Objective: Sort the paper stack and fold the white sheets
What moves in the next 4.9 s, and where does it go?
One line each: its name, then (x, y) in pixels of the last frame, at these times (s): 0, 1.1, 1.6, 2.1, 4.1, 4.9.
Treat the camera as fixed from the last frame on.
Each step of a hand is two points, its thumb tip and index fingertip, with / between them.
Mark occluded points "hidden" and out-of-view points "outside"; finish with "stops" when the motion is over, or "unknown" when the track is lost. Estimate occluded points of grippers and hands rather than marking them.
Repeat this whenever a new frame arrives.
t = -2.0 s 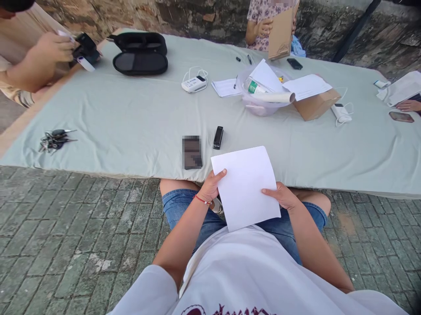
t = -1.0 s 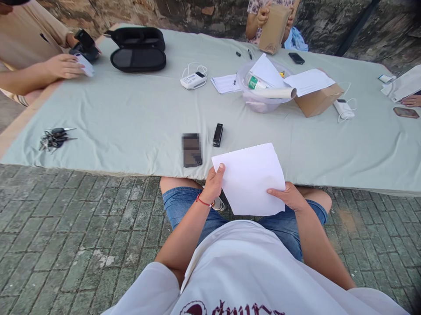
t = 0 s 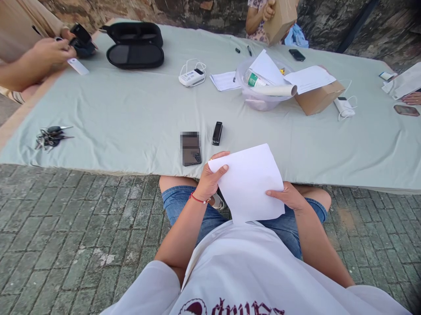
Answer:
left hand: (228, 166)/(226, 154) (225, 163)/(226, 160) (221, 162)/(223, 162) (220, 162)/(223, 164) unknown
right hand: (267, 193)/(264, 187) (265, 191)/(263, 187) (266, 188)/(264, 186) (267, 189)/(265, 186) (264, 194)/(259, 193) (267, 204)/(261, 202)

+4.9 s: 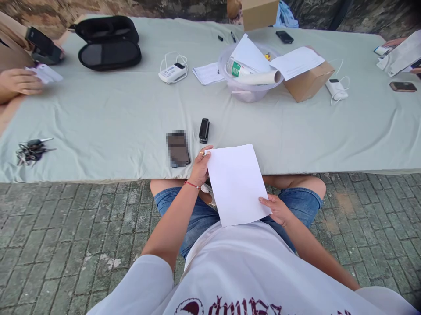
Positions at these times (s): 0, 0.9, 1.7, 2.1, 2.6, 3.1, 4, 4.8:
left hand: (211, 153)/(212, 148) (209, 157)/(205, 153) (206, 156)/(204, 149) (206, 156)/(204, 152) (208, 155)/(208, 150) (204, 154)/(208, 151) (204, 153)/(210, 149) (210, 157)/(210, 156)

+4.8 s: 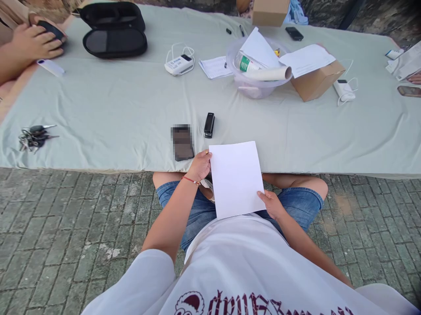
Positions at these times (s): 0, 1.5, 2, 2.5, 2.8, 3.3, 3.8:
left hand: (214, 152)/(215, 150) (213, 154)/(212, 156) (215, 153)/(216, 154) (214, 154)/(214, 153) (214, 161)/(215, 165) (223, 187)/(226, 187) (223, 188)/(226, 189)

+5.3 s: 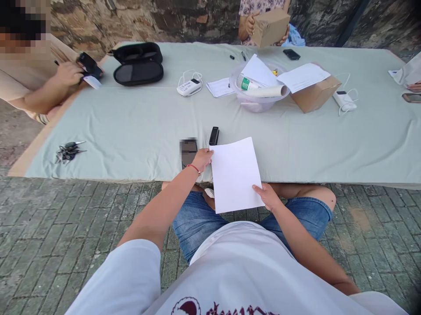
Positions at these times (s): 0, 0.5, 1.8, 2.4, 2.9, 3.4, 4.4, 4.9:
left hand: (216, 151)/(211, 153) (214, 152)/(212, 153) (214, 153)/(209, 152) (215, 155)/(212, 154) (216, 158)/(208, 159) (217, 158)/(210, 157) (218, 162)/(212, 162) (221, 165)/(216, 168)
right hand: (252, 186)/(249, 186) (253, 186)/(249, 186) (254, 185)/(250, 185) (253, 182)/(250, 183) (251, 183)/(249, 186) (242, 134)/(242, 135) unknown

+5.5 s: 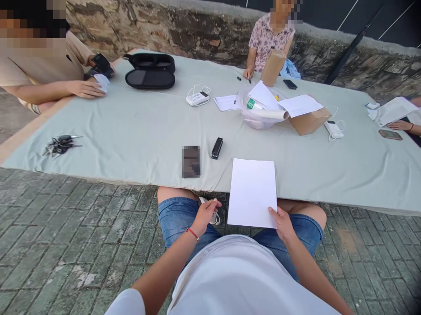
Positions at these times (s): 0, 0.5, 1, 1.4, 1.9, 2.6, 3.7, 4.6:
stack of white papers: (253, 192) (244, 191) (247, 191) (237, 192) (245, 189) (239, 191) (237, 192) (246, 190)
blank white sheet: hidden hidden hidden (273, 180) (247, 188) (257, 185) (261, 186) (249, 186)
left hand: (217, 198)/(221, 204) (225, 204)/(221, 208) unknown
right hand: (269, 208)/(265, 203) (264, 203)/(259, 200) (269, 203)/(267, 200) (281, 200)/(281, 196) (264, 202)/(261, 199) (275, 199)/(272, 195) (278, 200)/(277, 197) (268, 200)/(264, 198)

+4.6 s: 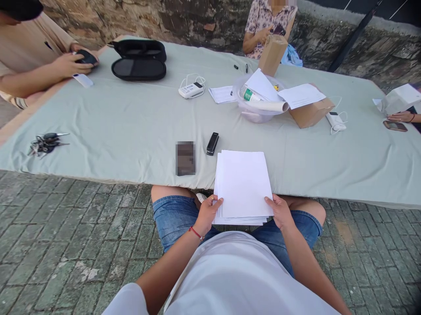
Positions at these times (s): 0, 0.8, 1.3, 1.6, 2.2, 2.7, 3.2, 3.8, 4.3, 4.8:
stack of white papers: (243, 187) (237, 189) (235, 189) (242, 187) (239, 188) (240, 191) (242, 190) (262, 144) (256, 163) (250, 167)
blank white sheet: (246, 183) (271, 177) (261, 177) (249, 181) hidden hidden hidden hidden hidden hidden
left hand: (224, 199)/(219, 201) (225, 201)/(218, 202) (221, 199)/(210, 191) (220, 197)/(221, 197) (224, 200)/(223, 197) (227, 205)/(226, 202) (228, 192)/(231, 191) (239, 152)/(241, 137) (236, 154)/(240, 148) (236, 151)/(238, 146)
right hand: (266, 197)/(262, 195) (287, 193)/(286, 191) (276, 195)/(274, 193) (267, 197)/(265, 199) (269, 198)/(265, 197) (263, 197)/(259, 198) (256, 196)/(252, 194) (271, 159)/(269, 145) (265, 160)/(259, 154) (269, 161)/(264, 158)

